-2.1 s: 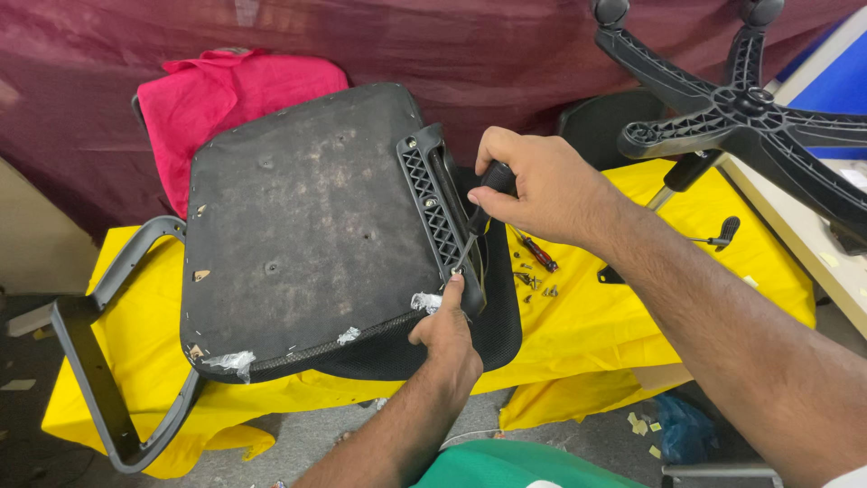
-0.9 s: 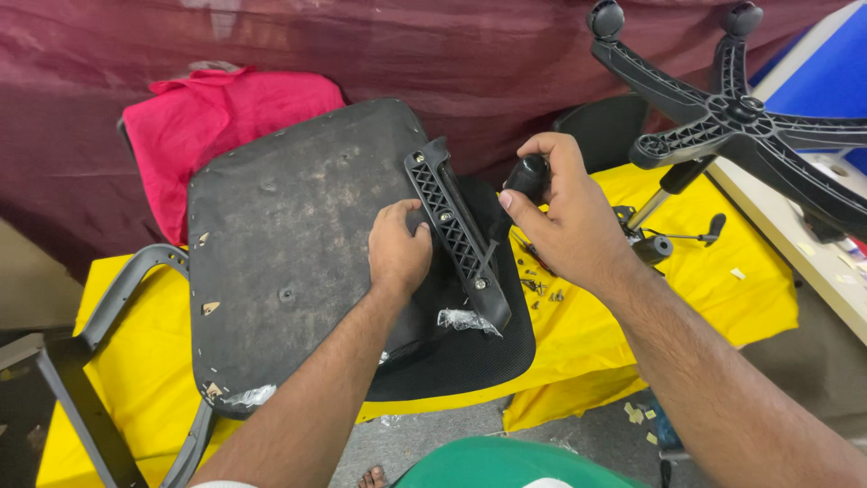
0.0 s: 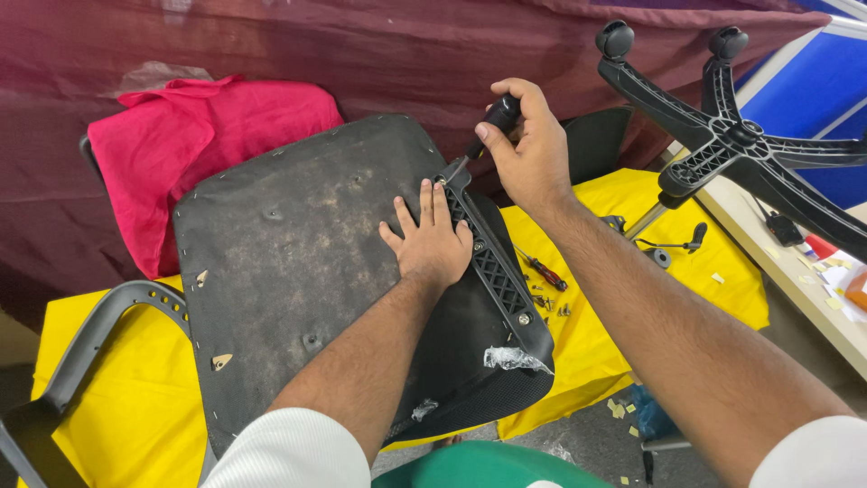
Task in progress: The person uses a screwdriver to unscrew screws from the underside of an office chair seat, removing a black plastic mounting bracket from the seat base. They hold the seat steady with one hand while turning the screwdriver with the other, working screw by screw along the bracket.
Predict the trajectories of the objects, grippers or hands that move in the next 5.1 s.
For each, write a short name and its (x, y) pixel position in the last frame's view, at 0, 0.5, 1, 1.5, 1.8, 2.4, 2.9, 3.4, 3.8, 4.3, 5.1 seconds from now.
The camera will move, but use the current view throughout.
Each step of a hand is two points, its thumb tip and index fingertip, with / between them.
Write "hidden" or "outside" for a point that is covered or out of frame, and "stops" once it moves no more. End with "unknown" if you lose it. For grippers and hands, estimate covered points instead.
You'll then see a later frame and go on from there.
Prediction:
black-handled screwdriver: (482, 140) (467, 128) (454, 120) (439, 123) (438, 124) (439, 125) (440, 126) (447, 124) (437, 126) (441, 125) (455, 114)
right hand: (482, 129)/(495, 92) (454, 120)/(471, 78) (434, 107)/(461, 85) (423, 111)/(436, 80) (419, 110)/(430, 80) (418, 110)/(429, 80) (420, 112)/(433, 79) (435, 118)/(436, 84) (416, 117)/(424, 78) (420, 113)/(433, 77) (438, 100)/(452, 72)

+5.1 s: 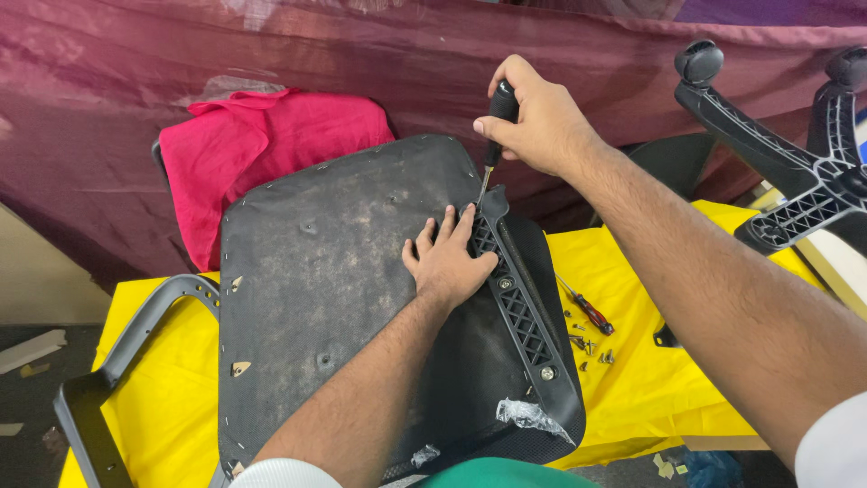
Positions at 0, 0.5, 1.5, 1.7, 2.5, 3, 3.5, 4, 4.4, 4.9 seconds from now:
black-handled screwdriver: (496, 141) (483, 146) (484, 144) (487, 140) (477, 145) (505, 145) (506, 148) (488, 151) stops
left hand: (492, 257)/(471, 206) (481, 209)/(477, 202) (480, 209)/(471, 211) (481, 208)/(475, 202) (478, 211)/(471, 210) (483, 214)/(472, 214) (487, 217)/(474, 215) (483, 214)/(474, 213) stops
right hand: (478, 126)/(497, 96) (466, 115)/(494, 91) (475, 125)/(473, 107) (473, 123)/(475, 102) (457, 112)/(473, 91) (500, 120)/(512, 107) (502, 128)/(508, 108) (463, 128)/(499, 104) (467, 118)/(506, 105) (475, 117)/(510, 100)

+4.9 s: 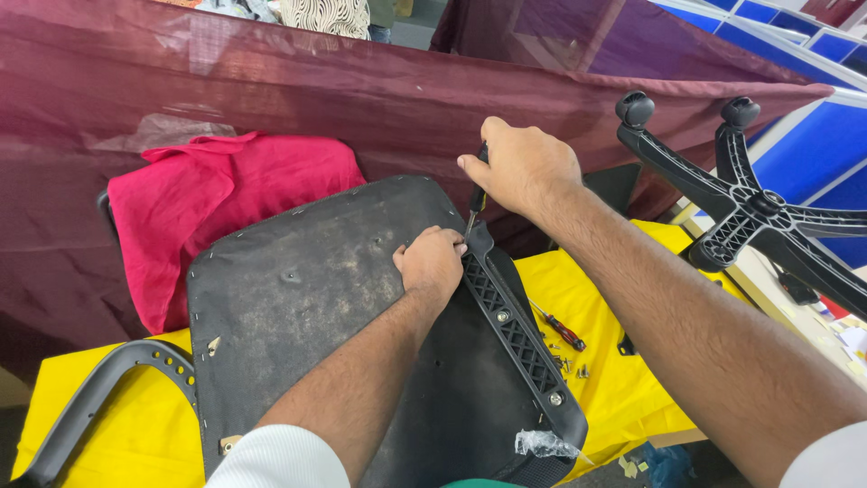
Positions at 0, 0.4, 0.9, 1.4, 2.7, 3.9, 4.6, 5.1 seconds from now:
left hand: (461, 246)/(462, 245) (460, 247)/(461, 245) (460, 245)/(462, 245) (461, 246)/(461, 244) (461, 247)/(461, 242) (453, 246)/(460, 241) (455, 244)/(459, 237) (453, 244)/(449, 230)
right hand: (464, 163)/(494, 146) (464, 160)/(490, 145) (466, 161)/(490, 148) (463, 163)/(477, 149) (469, 160)/(487, 144) (468, 182)/(477, 164) (474, 180)/(484, 156) (479, 174)/(491, 152)

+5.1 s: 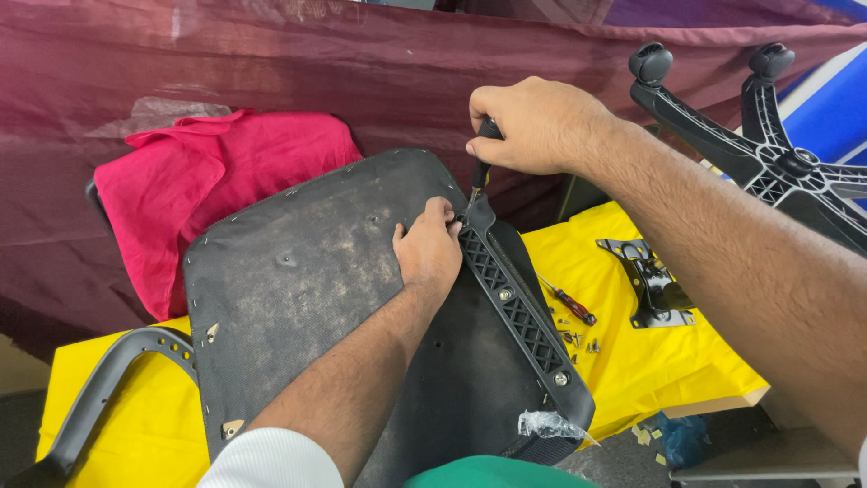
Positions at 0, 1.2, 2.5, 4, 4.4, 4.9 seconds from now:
right hand: (476, 150)/(489, 125) (488, 160)/(475, 140) (485, 167)/(486, 144) (455, 137)/(478, 116) (451, 134)/(480, 115) (459, 148)/(468, 127)

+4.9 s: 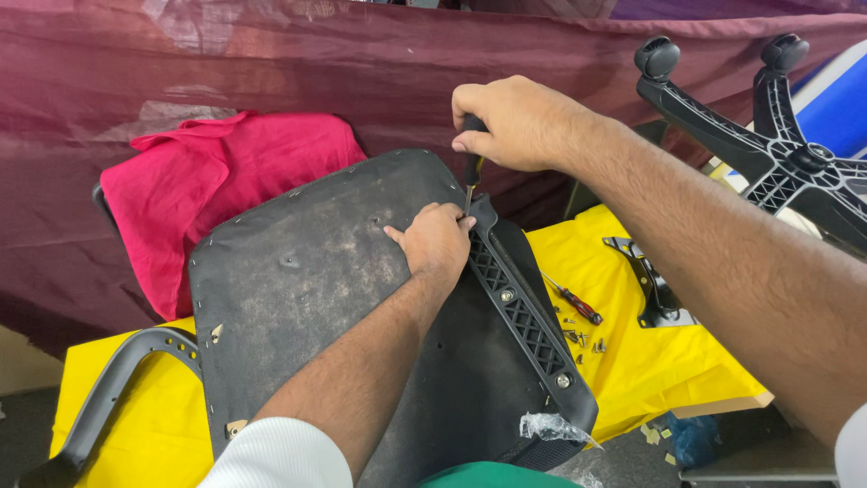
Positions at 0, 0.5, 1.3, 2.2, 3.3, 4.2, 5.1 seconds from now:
right hand: (458, 146)/(467, 124) (456, 140)/(455, 122) (466, 135)/(479, 109) (465, 159)/(460, 143) (471, 138)/(481, 122) (473, 128)/(497, 115) (490, 130)/(502, 85)

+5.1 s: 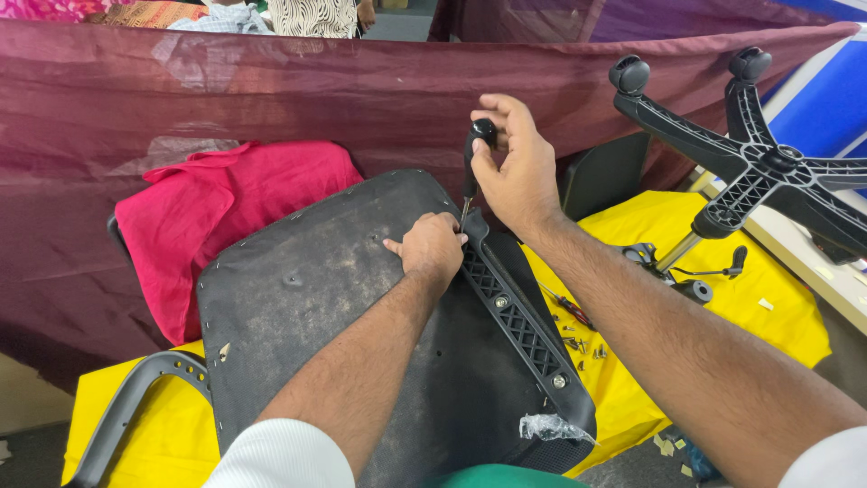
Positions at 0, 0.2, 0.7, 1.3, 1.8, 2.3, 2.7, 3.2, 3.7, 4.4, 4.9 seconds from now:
right hand: (477, 143)/(486, 103) (459, 154)/(473, 123) (473, 145)/(473, 118) (459, 148)/(471, 125) (479, 142)/(474, 119) (480, 140)/(472, 115) (485, 137)/(487, 103) (479, 138)/(474, 112) (476, 145)/(470, 119) (461, 156)/(471, 136) (457, 146)/(471, 129)

